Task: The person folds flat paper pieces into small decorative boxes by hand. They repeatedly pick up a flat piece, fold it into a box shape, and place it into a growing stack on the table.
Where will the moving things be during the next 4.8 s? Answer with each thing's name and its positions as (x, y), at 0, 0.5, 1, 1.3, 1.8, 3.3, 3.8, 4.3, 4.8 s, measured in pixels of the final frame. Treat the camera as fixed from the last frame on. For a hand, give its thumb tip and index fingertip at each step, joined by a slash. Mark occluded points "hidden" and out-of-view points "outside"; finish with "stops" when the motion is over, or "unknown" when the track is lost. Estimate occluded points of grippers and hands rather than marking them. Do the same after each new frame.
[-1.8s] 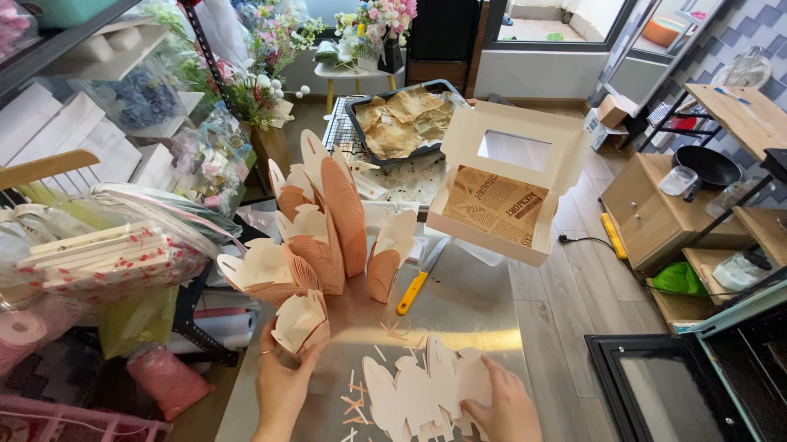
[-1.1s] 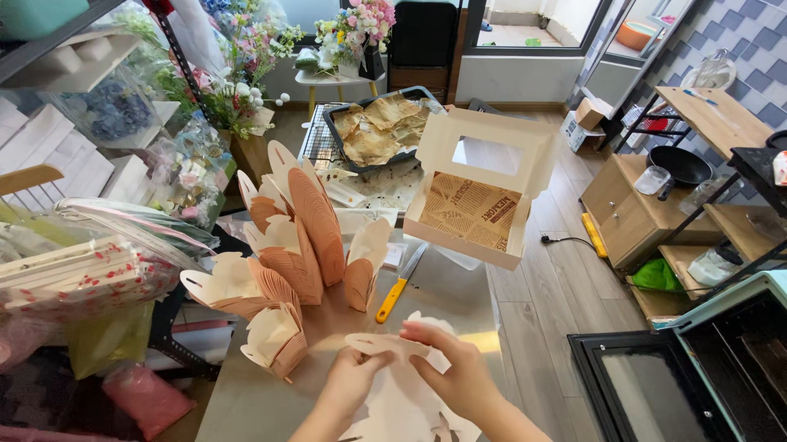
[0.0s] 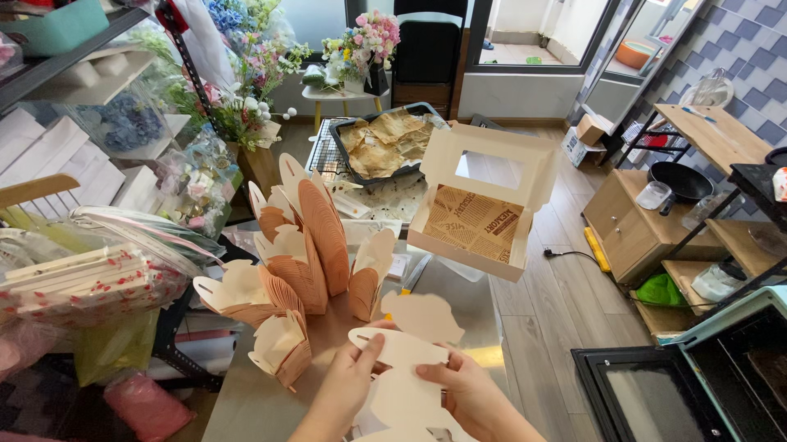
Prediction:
peach and white die-cut paper box: (406, 374) (398, 352) (392, 364) (374, 354) (393, 328) (417, 375) (424, 382) (402, 356) (420, 376)
left hand: (381, 343)/(389, 339) (390, 361)/(391, 350) (385, 361)/(386, 348) (403, 365)/(409, 346) (402, 360)/(409, 345) (405, 363)/(416, 359) (405, 359)/(415, 356) (335, 351)/(374, 343) (396, 404)/(392, 373)
right hand: (420, 368)/(420, 342) (427, 374)/(420, 359) (434, 345)/(432, 339) (437, 341)/(440, 327) (444, 355)/(452, 343) (430, 339)/(440, 323) (430, 337)/(423, 316) (460, 358)/(456, 351) (448, 351)/(438, 337)

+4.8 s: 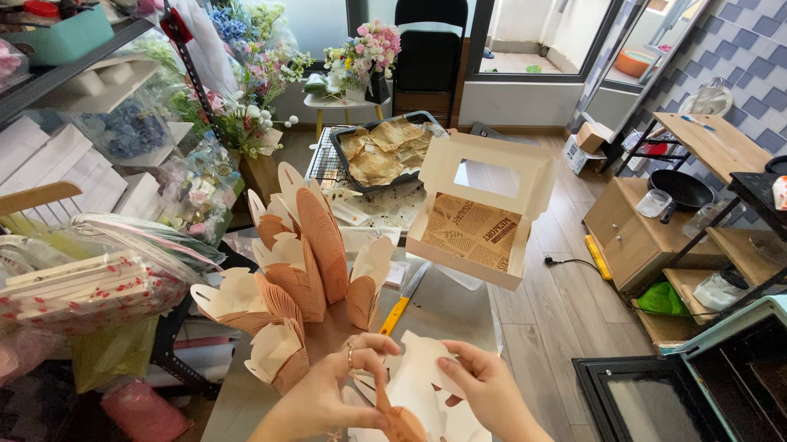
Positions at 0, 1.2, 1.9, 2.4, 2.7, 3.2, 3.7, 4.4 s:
peach and white die-cut paper box: (412, 387) (418, 379) (412, 406) (409, 417) (412, 416) (402, 393) (403, 404) (262, 356)
left hand: (387, 416)/(384, 384) (404, 346)/(406, 327) (413, 395)/(397, 367) (415, 402)/(395, 365) (411, 402)/(406, 382) (417, 409)/(390, 390) (425, 432)/(393, 418) (279, 399)/(215, 386)
right hand: (441, 360)/(431, 346) (445, 373)/(441, 346) (430, 376)/(430, 348) (418, 389)/(435, 383) (418, 386)/(434, 378) (421, 381)/(411, 350) (418, 395)/(414, 386) (300, 358)/(261, 335)

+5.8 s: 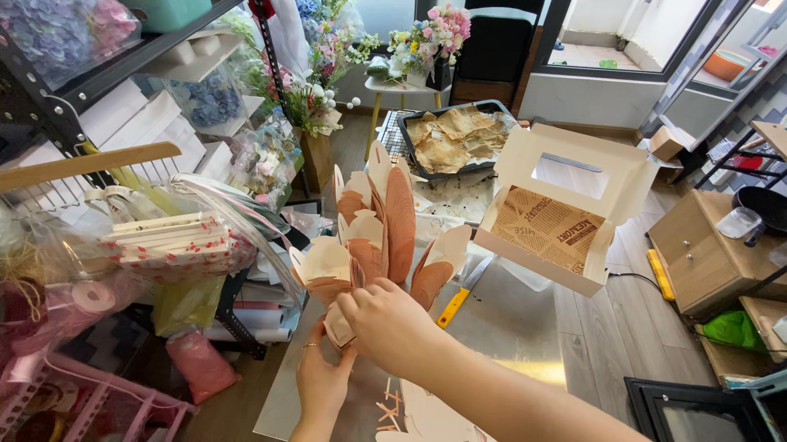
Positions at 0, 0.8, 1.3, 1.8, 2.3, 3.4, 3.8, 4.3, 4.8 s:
peach and white die-cut paper box: (437, 417) (469, 405) (480, 395) (506, 399) (505, 390) (475, 346) (485, 337) (502, 346) (515, 367)
left hand: (359, 343)/(326, 318) (400, 403)/(390, 390) (441, 407)/(406, 342) (467, 372)/(475, 368) (475, 385)/(487, 373) (459, 369)/(466, 362) (461, 365)/(471, 358) (478, 383)/(479, 376) (455, 340)/(467, 333)
right hand: (365, 340)/(350, 313) (480, 390)/(501, 350) (482, 363)/(479, 352) (508, 396)/(512, 347) (508, 390)/(511, 357) (513, 351)/(520, 335) (520, 359)/(532, 351) (521, 352)/(526, 337) (519, 352)/(527, 346)

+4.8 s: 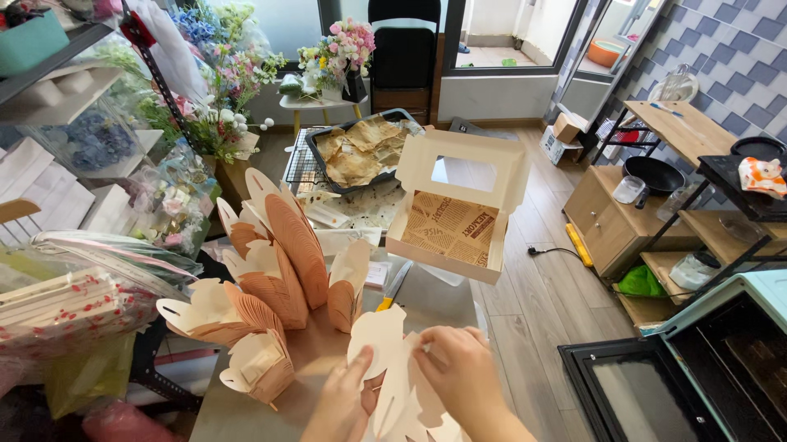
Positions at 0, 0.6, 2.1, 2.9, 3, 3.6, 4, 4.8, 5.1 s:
peach and white die-cut paper box: (396, 374) (390, 371) (412, 379) (400, 394) (406, 396) (416, 383) (387, 417) (396, 403) (388, 396)
left hand: (363, 352)/(380, 341) (373, 361)/(388, 354) (397, 376)/(396, 369) (375, 369)/(380, 372) (385, 372)/(392, 371) (384, 362)/(388, 336) (388, 382)/(376, 383) (387, 381)/(388, 371) (394, 387)/(371, 359)
right hand: (416, 352)/(424, 345) (399, 367)/(397, 343) (444, 358)/(435, 336) (450, 381)/(439, 364) (444, 384)/(436, 364) (444, 379)/(442, 351) (406, 390)/(413, 362) (408, 378)/(418, 358) (408, 370)/(399, 361)

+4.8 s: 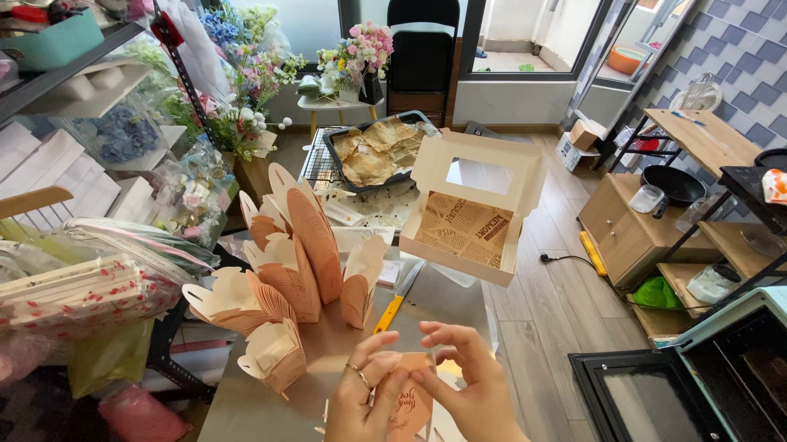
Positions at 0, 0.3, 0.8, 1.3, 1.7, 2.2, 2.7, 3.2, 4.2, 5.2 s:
peach and white die-cut paper box: (408, 395) (400, 389) (372, 396) (317, 404) (238, 351) (257, 351) (272, 345) stops
peach and white die-cut paper box: hidden hidden hidden hidden (364, 418) (364, 418) (364, 418) (420, 410) (429, 374) (392, 342)
left hand: (401, 373)/(401, 364) (407, 378)/(386, 350) (377, 410)/(353, 394) (272, 392)/(283, 379) (256, 383)/(206, 369) (282, 375)/(235, 348) (284, 386)/(233, 378) (404, 416)/(376, 364) (407, 367)/(414, 353) (396, 362)/(412, 355)
right hand: (421, 371)/(432, 352) (420, 364)/(412, 355) (380, 387)/(372, 375) (316, 423)/(328, 349) (261, 379)/(244, 359) (285, 357)/(279, 354) (434, 420)/(467, 367) (446, 418)/(457, 384) (451, 381)/(451, 342) (446, 345)/(455, 323)

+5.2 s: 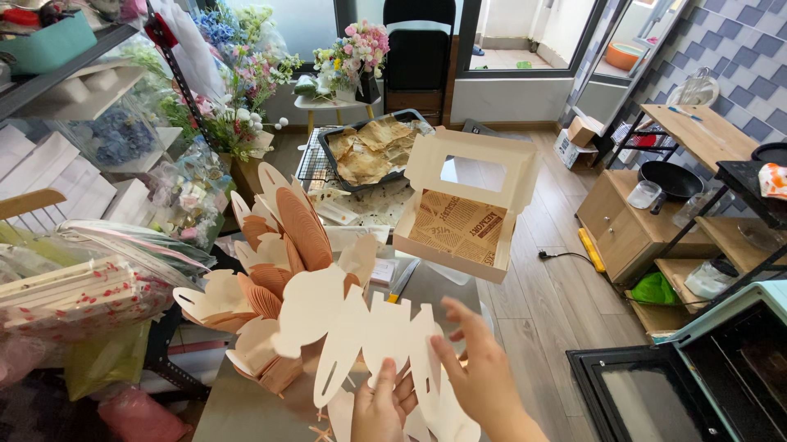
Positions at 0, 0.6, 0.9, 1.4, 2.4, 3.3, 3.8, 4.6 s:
peach and white die-cut paper box: (375, 338) (382, 336) (386, 336) (390, 371) (393, 389) (428, 396) (413, 384) (415, 378)
left hand: (386, 358)/(402, 351) (381, 363)/(395, 356) (396, 373)/(405, 367) (354, 343)/(369, 340) (371, 363)/(378, 353) (410, 399)/(407, 379) (386, 347)/(392, 354) (393, 356)/(390, 328)
right hand: (434, 341)/(443, 318) (416, 339)/(426, 321) (412, 346)/(417, 330) (394, 353)/(403, 335) (412, 365)/(412, 326) (439, 363)/(427, 342) (456, 373)/(451, 357) (443, 375)/(437, 342)

